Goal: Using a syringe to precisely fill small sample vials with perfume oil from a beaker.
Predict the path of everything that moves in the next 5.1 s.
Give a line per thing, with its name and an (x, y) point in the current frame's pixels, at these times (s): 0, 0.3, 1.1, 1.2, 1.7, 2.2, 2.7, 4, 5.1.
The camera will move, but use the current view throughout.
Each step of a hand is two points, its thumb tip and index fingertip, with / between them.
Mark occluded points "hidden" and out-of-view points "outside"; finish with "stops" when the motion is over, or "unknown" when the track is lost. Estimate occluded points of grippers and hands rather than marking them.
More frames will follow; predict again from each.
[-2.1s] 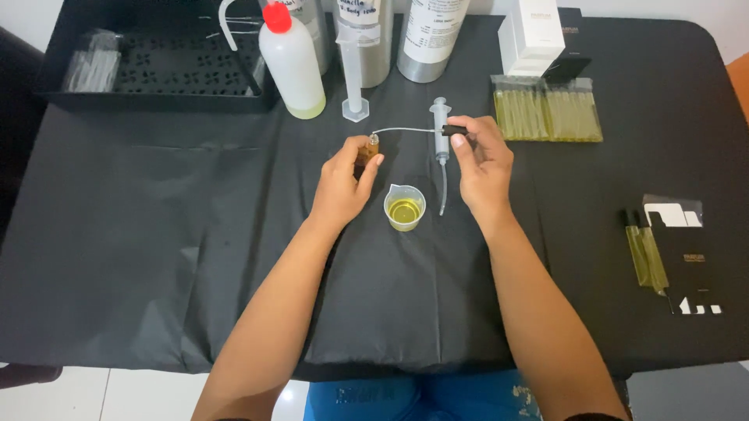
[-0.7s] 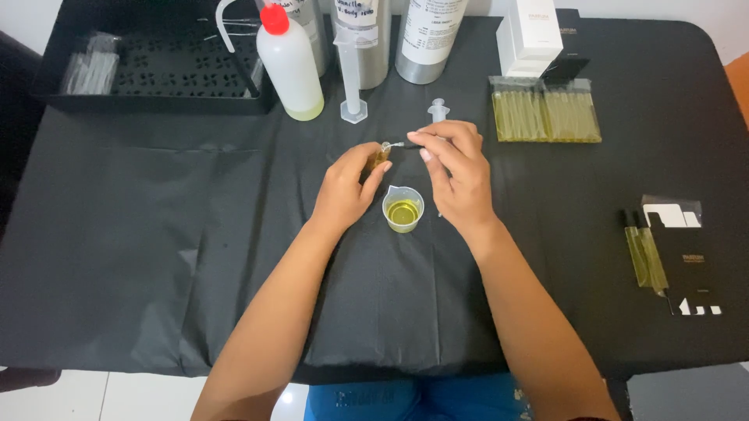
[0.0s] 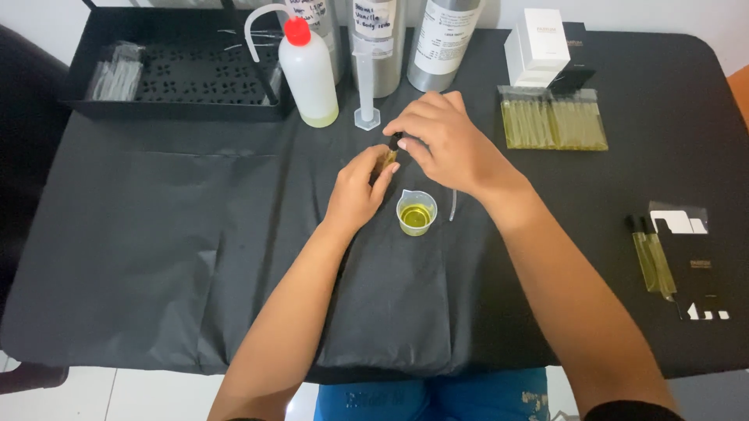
glass sample vial of yellow oil: (386, 160) (385, 160) (385, 161) (386, 161) (387, 162) (385, 163) (383, 156) (435, 152) (406, 153)
black spray pump with dip tube: (394, 141) (393, 141) (395, 143) (395, 142) (396, 143) (397, 143) (395, 137) (476, 134) (429, 136)
left hand: (397, 166)/(390, 153) (395, 166)/(388, 155) (398, 167)/(389, 156) (396, 166)/(389, 156) (398, 168)/(389, 155) (398, 168)/(390, 154) (388, 163)/(385, 151) (403, 173)/(407, 151) (399, 170)/(394, 161)
right hand: (402, 140)/(391, 135) (399, 144)/(396, 140) (403, 150)/(393, 141) (399, 151)/(398, 143) (401, 155)/(395, 141) (395, 148)/(400, 146) (396, 138)/(400, 133) (463, 148)/(468, 137) (439, 176)/(437, 163)

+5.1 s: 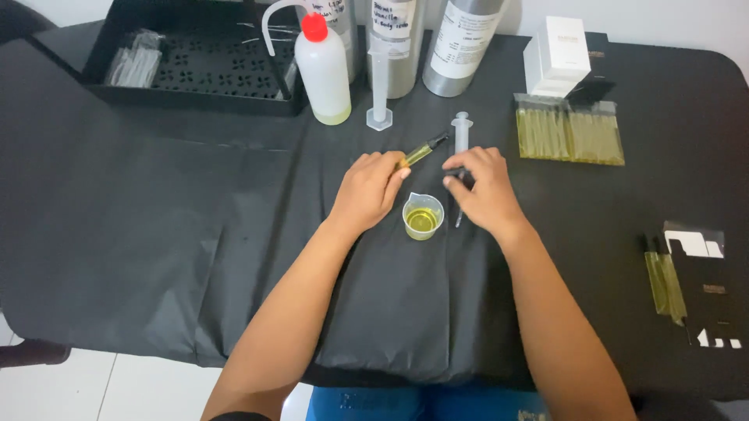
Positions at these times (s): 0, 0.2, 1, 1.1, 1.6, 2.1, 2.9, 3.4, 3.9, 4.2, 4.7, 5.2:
glass sample vial of yellow oil: (415, 156) (420, 160) (445, 165) (463, 166) (475, 167) (479, 174) (472, 182) stops
black spray pump with dip tube: (440, 139) (446, 148) (463, 142) (475, 135) (478, 145) (486, 155) (481, 159) (482, 163) (478, 167) (477, 164) (473, 167) (480, 162)
left hand: (407, 172)/(403, 163) (413, 173)/(412, 162) (418, 175)/(421, 166) (415, 171)/(419, 164) (413, 173)/(416, 167) (414, 172)/(416, 172) (412, 173)/(412, 177) stops
right hand: (448, 181)/(447, 168) (435, 184)/(436, 166) (451, 160)/(458, 152) (466, 154)/(475, 145) (483, 155)/(462, 160) (500, 142)/(471, 178) (489, 144)/(477, 182) (491, 148)/(480, 185) (483, 148)/(477, 186) (483, 147)/(476, 186) (478, 148)/(471, 186) (486, 145)/(477, 185)

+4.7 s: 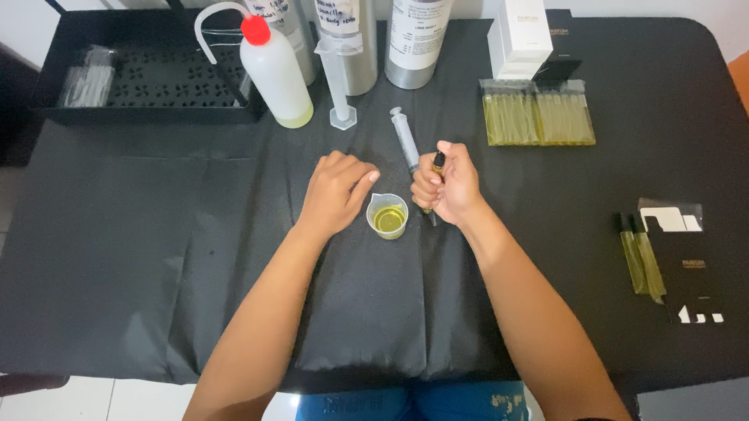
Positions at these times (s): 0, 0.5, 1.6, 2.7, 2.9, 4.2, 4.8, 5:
glass sample vial of yellow oil: (434, 180) (437, 180) (462, 168) (379, 157) (368, 146) (355, 142) (380, 157) (383, 161)
black spray pump with dip tube: (439, 160) (445, 155) (464, 128) (407, 135) (390, 125) (373, 112) (408, 145) (412, 148)
left hand: (376, 172)/(378, 176) (377, 172)/(377, 177) (373, 171)/(373, 175) (368, 171)/(364, 142) (354, 161)/(360, 150) (350, 153)/(351, 144) (367, 168)/(374, 159) (369, 170)/(376, 160)
right hand: (442, 140)/(439, 180) (450, 137)/(445, 178) (463, 138)/(458, 136) (388, 155)/(400, 130) (389, 151)/(397, 112) (403, 215)/(389, 204) (437, 150)/(427, 131) (429, 157)/(430, 132)

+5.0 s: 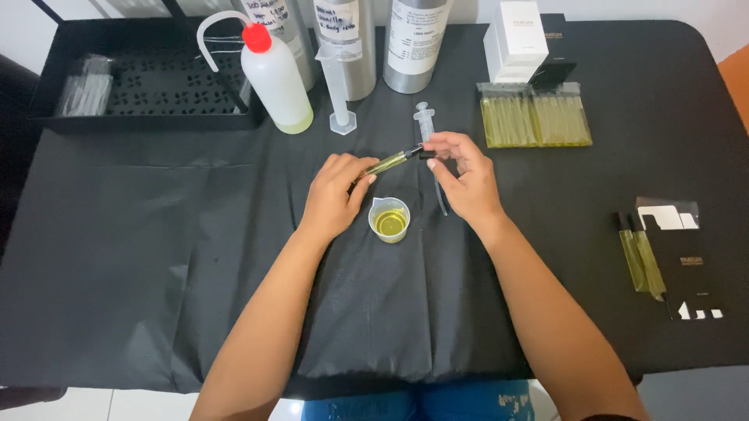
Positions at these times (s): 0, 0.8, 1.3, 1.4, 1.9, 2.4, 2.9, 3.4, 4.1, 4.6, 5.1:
glass sample vial of yellow oil: (385, 165) (390, 170) (396, 175) (397, 174) (392, 172) (397, 170) (559, 232) (618, 266) (629, 267) (633, 269) (634, 271)
small black vial cap: (427, 154) (423, 165) (421, 172) (422, 172) (424, 170) (426, 164) hidden hidden (618, 219) stops
right hand: (430, 160)/(431, 136) (426, 171)/(423, 154) (428, 165)/(420, 151) (429, 163)/(419, 150) (421, 175)/(415, 166) (423, 161)/(418, 168) (565, 188)/(595, 211) (602, 226)/(626, 226) (613, 237)/(619, 207) (615, 236)/(617, 209) (618, 237)/(622, 213)

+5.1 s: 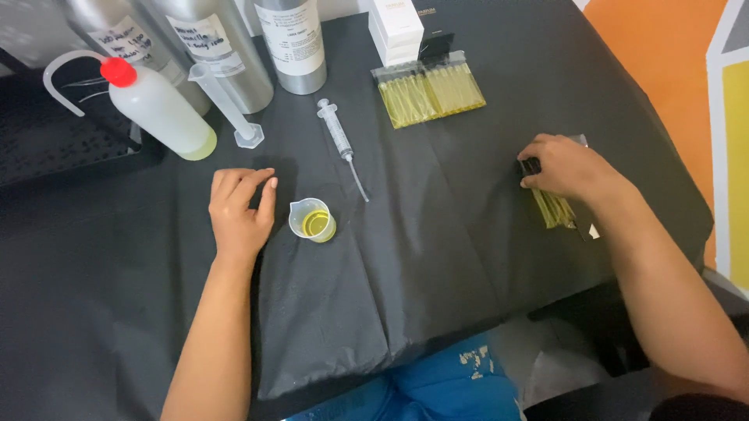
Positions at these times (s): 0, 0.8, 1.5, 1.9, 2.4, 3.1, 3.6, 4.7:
left hand: (271, 175)/(273, 174) (270, 180)/(269, 175) (156, 168)/(155, 162) (65, 150)/(76, 143) (124, 141)/(138, 137) (126, 131)/(125, 137) (101, 105)/(107, 109) (88, 100)/(90, 105)
right hand: (525, 182)/(524, 160) (350, 180)/(344, 155) (334, 176)/(329, 153) (337, 178)/(330, 156) stops

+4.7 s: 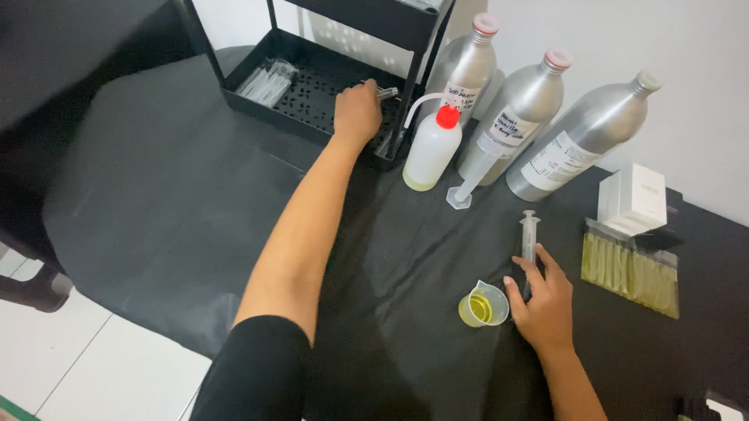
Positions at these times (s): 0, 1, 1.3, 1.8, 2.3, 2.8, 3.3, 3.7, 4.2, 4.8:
plastic syringe with tube tip: (529, 242) (556, 243) (602, 261) (671, 320) (565, 300) (537, 296) stops
empty clear glass sample vial: (385, 94) (471, 244) (471, 269) (468, 262) (478, 282) hidden hidden hidden hidden hidden
left hand: (374, 97)/(372, 101) (464, 243)/(463, 252) (459, 269)/(457, 270) (458, 264)/(455, 266) (498, 292)/(494, 270) (508, 310)/(509, 291) stops
right hand: (508, 281)/(515, 258) (546, 274)/(552, 269) (571, 283)/(642, 264) (620, 308)/outside (528, 309)/(636, 320) (511, 306)/(588, 304) (535, 319)/(570, 300) (547, 320)/(571, 296) (560, 324)/(588, 295) (571, 326)/(602, 298)

